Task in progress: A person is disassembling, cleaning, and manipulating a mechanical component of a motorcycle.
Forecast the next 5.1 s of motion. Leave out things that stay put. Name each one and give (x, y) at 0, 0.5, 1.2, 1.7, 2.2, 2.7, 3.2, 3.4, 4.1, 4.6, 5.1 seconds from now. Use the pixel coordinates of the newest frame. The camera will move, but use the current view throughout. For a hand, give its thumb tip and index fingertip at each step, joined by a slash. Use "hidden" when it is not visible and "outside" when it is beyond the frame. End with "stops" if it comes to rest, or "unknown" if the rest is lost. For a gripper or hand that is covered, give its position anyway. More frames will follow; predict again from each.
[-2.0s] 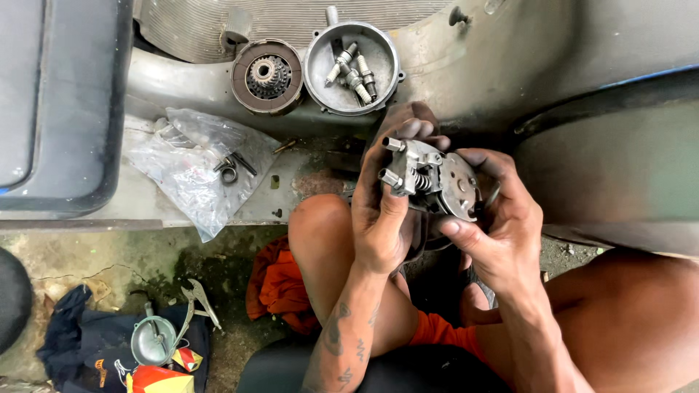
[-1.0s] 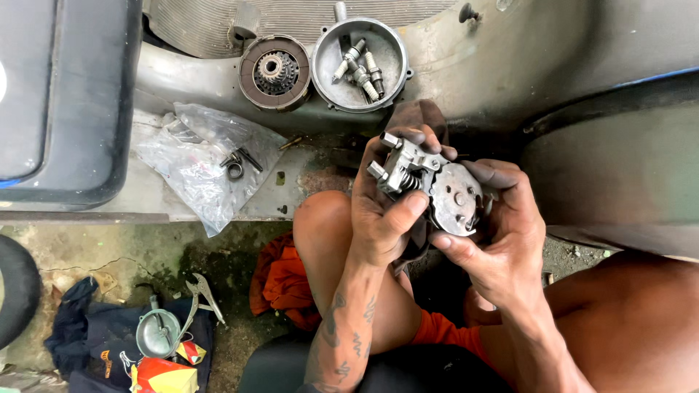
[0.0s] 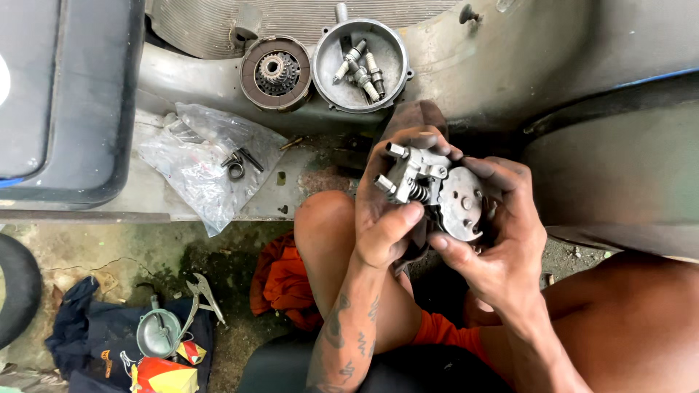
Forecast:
metal gear selector assembly with notched disc and spring: (437, 191) (444, 196) (455, 189) (454, 189) (422, 188) (411, 184) (403, 179) (409, 182) (401, 185) (397, 188) (403, 184)
left hand: (416, 204)/(426, 148) (413, 208)/(432, 156) (435, 202)/(444, 145) (398, 183)/(450, 136) (352, 146)/(416, 159) (347, 140)/(408, 152) (348, 143)/(393, 147) (353, 142)/(395, 151) (346, 142)/(392, 155) (347, 140)/(391, 154) (365, 141)/(400, 152)
right hand: (436, 238)/(473, 165) (432, 244)/(483, 177) (448, 227)/(495, 172) (448, 227)/(498, 166) (412, 223)/(460, 167) (407, 228)/(447, 157) (408, 221)/(442, 153) (406, 222)/(441, 154) (401, 225)/(429, 159) (399, 229)/(425, 164) (401, 225)/(436, 166)

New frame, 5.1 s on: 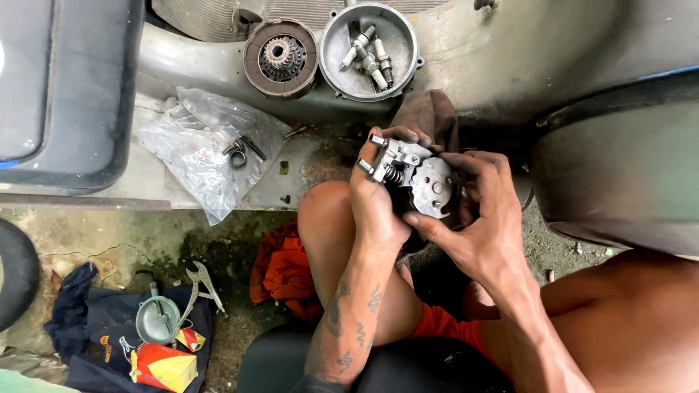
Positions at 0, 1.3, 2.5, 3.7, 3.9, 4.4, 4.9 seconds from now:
metal gear selector assembly with notched disc and spring: (413, 177) (420, 174) (412, 170) (454, 155) (447, 152) (437, 152) (449, 150)
left hand: (375, 132)/(411, 143) (365, 131)/(409, 142) (376, 136)/(405, 130) (442, 151)/(437, 101) (433, 155)/(426, 100) (412, 147)/(406, 106) (429, 166)/(414, 100)
right hand: (410, 218)/(448, 159) (419, 207)/(456, 154) (415, 222)/(437, 154) (490, 183)/(473, 145) (479, 187)/(471, 142) (436, 204)/(464, 138) (462, 199)/(475, 144)

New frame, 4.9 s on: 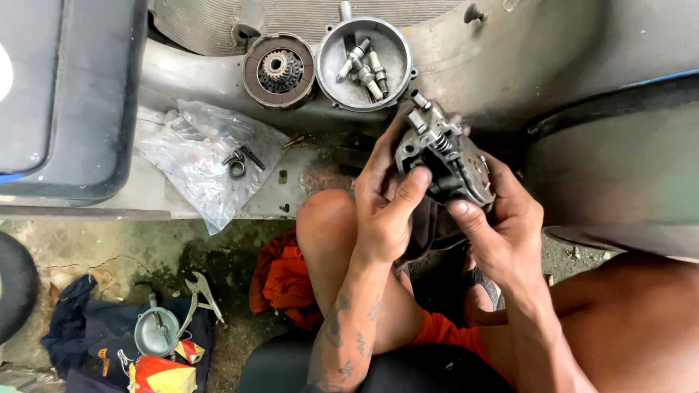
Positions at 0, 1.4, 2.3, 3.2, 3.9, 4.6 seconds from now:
metal gear selector assembly with notched disc and spring: (442, 156) (412, 169) (343, 181) (366, 183) (370, 183) (364, 175)
thin metal file: hidden hidden (419, 209) (414, 199) (416, 201) (425, 193)
left hand: (423, 171)/(407, 108) (352, 149)/(407, 128) (293, 183)/(317, 150) (315, 169)/(344, 152) (323, 160)/(352, 149) (316, 157)/(345, 143)
right hand: (456, 203)/(468, 149) (455, 207)/(454, 160) (430, 217)/(403, 218) (424, 217)/(403, 238) (425, 214)/(409, 237) (432, 207)/(428, 232)

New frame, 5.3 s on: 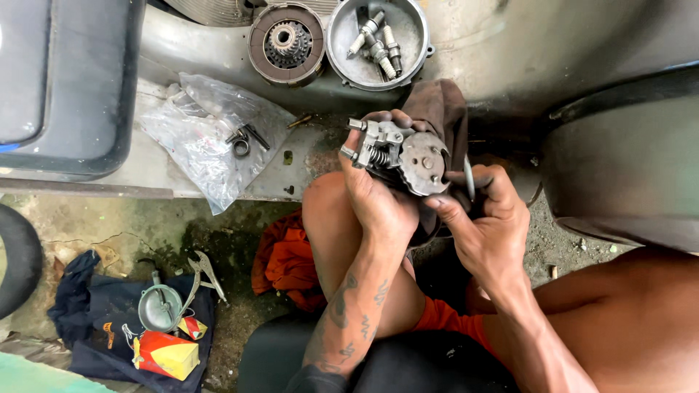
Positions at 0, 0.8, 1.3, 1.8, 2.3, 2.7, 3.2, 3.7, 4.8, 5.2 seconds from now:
metal gear selector assembly with notched disc and spring: (401, 156) (412, 161) (418, 170) (431, 170) (371, 150) (369, 154) (358, 162) (329, 171) (341, 159) (366, 150)
thin metal file: (469, 178) (467, 165) (470, 171) (484, 160) hidden hidden hidden hidden hidden hidden
left hand: (352, 132)/(388, 121) (380, 121)/(411, 124) (384, 136)/(414, 134) (389, 149)/(426, 139) (322, 140)/(350, 119) (318, 141)/(347, 119) (302, 145)/(332, 124) (274, 159)/(298, 136) (291, 147)/(327, 118) (318, 138)/(341, 113)
right hand: (433, 196)/(453, 178) (418, 212)/(468, 142) (415, 215)/(454, 151) (430, 205)/(466, 158) (444, 181)/(440, 172) (429, 171)/(425, 165) (433, 174)/(422, 146) (347, 219)/(363, 121) (369, 201)/(358, 119) (379, 194)/(400, 99)

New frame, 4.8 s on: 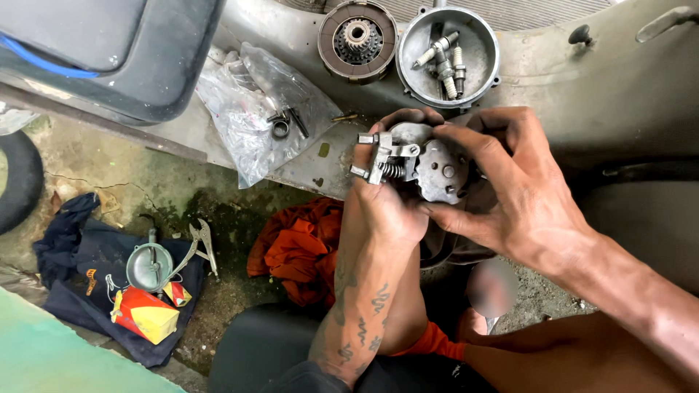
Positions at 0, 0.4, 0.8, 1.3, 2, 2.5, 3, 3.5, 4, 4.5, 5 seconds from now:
metal gear selector assembly with notched disc and spring: (417, 164) (445, 161) (444, 157) (441, 158) (437, 159) (435, 157) (436, 160) (431, 161) (435, 160) (451, 154) (437, 150)
left hand: (371, 140)/(416, 120) (400, 138)/(430, 119) (393, 131)/(438, 121) (395, 127)/(436, 120) (394, 126)/(436, 118) (389, 126)/(429, 117) (394, 124)/(434, 117) (391, 124)/(435, 119) (392, 129)/(435, 119) (400, 137)/(439, 118) (386, 136)/(432, 112)
right hand: (430, 212)/(445, 128) (448, 206)/(493, 119) (450, 203)/(481, 118) (447, 206)/(471, 119) (446, 205)/(465, 121) (449, 205)/(467, 114) (447, 209)/(466, 124) (447, 214)/(459, 127) (446, 211)/(470, 126) (446, 205)/(503, 127) (450, 203)/(473, 112)

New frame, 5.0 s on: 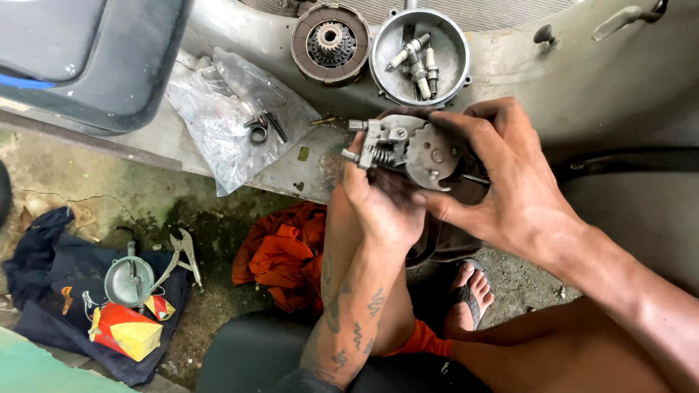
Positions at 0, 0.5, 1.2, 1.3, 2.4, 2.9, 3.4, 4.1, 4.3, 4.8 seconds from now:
metal gear selector assembly with notched disc and spring: (407, 150) (408, 154) (415, 138) (415, 137) (405, 162) (405, 164) (399, 168) (415, 166) stops
left hand: (358, 137)/(401, 113) (360, 134)/(394, 116) (377, 140)/(385, 108) (376, 140)/(383, 105) (354, 138)/(392, 120) (365, 131)/(405, 120) (364, 125)/(406, 125) (385, 150)/(399, 134) (370, 139)/(389, 143) (369, 139)/(390, 145)
right hand: (422, 201)/(439, 112) (420, 206)/(446, 124) (442, 150)/(434, 126) (443, 152)/(437, 122) (419, 203)/(443, 112) (408, 210)/(453, 128) (412, 220)/(438, 131) (425, 210)/(447, 127) (423, 211)/(444, 126) (422, 212)/(441, 127)

